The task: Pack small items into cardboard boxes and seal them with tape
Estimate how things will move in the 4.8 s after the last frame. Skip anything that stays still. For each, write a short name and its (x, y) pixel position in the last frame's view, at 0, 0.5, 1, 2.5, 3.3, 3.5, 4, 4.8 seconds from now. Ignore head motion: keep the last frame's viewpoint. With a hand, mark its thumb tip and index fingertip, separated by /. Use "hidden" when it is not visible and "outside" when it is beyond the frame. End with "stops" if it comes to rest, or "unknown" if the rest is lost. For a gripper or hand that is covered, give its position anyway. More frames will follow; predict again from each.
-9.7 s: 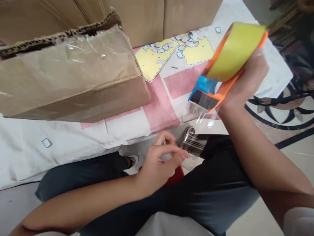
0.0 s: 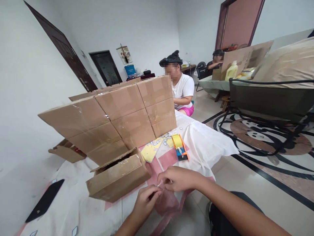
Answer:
strip of clear tape: (161, 186) (154, 173) (149, 172) (116, 171) (117, 164) (119, 164) stops
left hand: (160, 190)/(161, 196) (154, 181)/(156, 185) (147, 184)/(148, 189) (113, 184)/(114, 176) (123, 176)/(118, 161) (123, 181)/(119, 161) (125, 180)/(118, 160) (128, 178)/(119, 162)
right hand: (167, 189)/(160, 189) (156, 170)/(150, 169) (156, 161)/(153, 158) (116, 160)/(123, 151) (116, 167)/(116, 147) (120, 170)/(116, 158) (121, 169)/(118, 160) (121, 165)/(124, 150)

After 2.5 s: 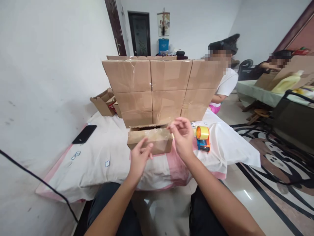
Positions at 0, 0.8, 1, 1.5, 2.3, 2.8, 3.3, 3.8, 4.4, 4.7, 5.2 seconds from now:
left hand: (152, 144)/(148, 138) (155, 141)/(151, 128) (154, 145)/(152, 128) (156, 145)/(152, 127) (157, 144)/(153, 129) (157, 145)/(153, 130) (158, 146)/(153, 130) (159, 143)/(153, 130) stops
right hand: (170, 125)/(176, 120) (161, 131)/(168, 114) (161, 135)/(164, 123) (161, 135)/(165, 126) (163, 131)/(169, 120) (162, 130)/(170, 119) (162, 131)/(169, 118) (162, 131)/(169, 117) (163, 130)/(170, 115) (163, 130)/(169, 115) (164, 126)/(172, 111)

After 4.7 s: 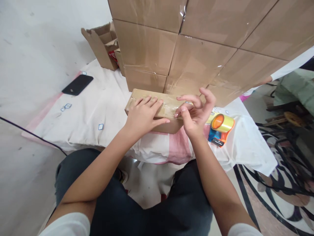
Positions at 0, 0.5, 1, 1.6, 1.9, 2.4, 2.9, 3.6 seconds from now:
small cardboard box: (155, 111) (157, 112) (160, 113) (160, 116) (161, 116) (162, 116) (162, 117) (165, 115)
strip of clear tape: (170, 106) (173, 103) (174, 100) (178, 106) (178, 108) (174, 106) (175, 110) hidden
left hand: (169, 120)/(163, 102) (168, 120)/(164, 104) (176, 120)/(166, 107) (173, 130)/(168, 118) (175, 128)/(168, 117) (174, 129)/(168, 117) (174, 128)/(168, 115) (171, 126)/(181, 124)
right hand: (182, 108)/(200, 86) (188, 102)/(212, 79) (192, 91)/(213, 65) (187, 98)/(201, 82) (186, 96)/(198, 84) (179, 101)/(180, 105) (181, 101)/(180, 102) (186, 133)/(191, 107)

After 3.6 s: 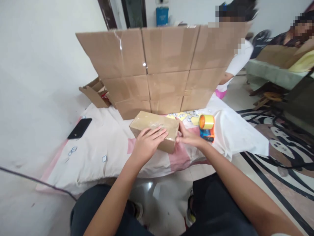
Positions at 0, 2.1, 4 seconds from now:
small cardboard box: (155, 130) (219, 96) (219, 96)
left hand: (161, 138)/(168, 134) (175, 162)/(175, 159) unknown
right hand: (174, 140)/(174, 118) (223, 109)/(221, 113) (100, 112)/(102, 105)

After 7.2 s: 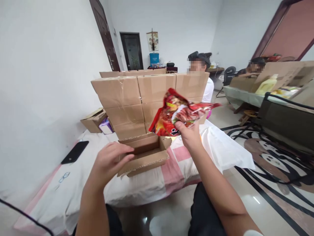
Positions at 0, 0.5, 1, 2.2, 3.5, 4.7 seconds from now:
red snack packet: (179, 115) (138, 148) (137, 149) (144, 149) (144, 149) hidden
left hand: (132, 155)/(133, 151) (131, 158)/(131, 156) (130, 152)/(128, 152) (122, 146)/(122, 132) (123, 147)/(131, 146) (140, 157)/(141, 154)
right hand: (174, 122)/(174, 112) (145, 152)/(145, 146) (143, 153)/(140, 144) (163, 135)/(158, 138) (163, 157)/(157, 136) (169, 136)/(170, 129)

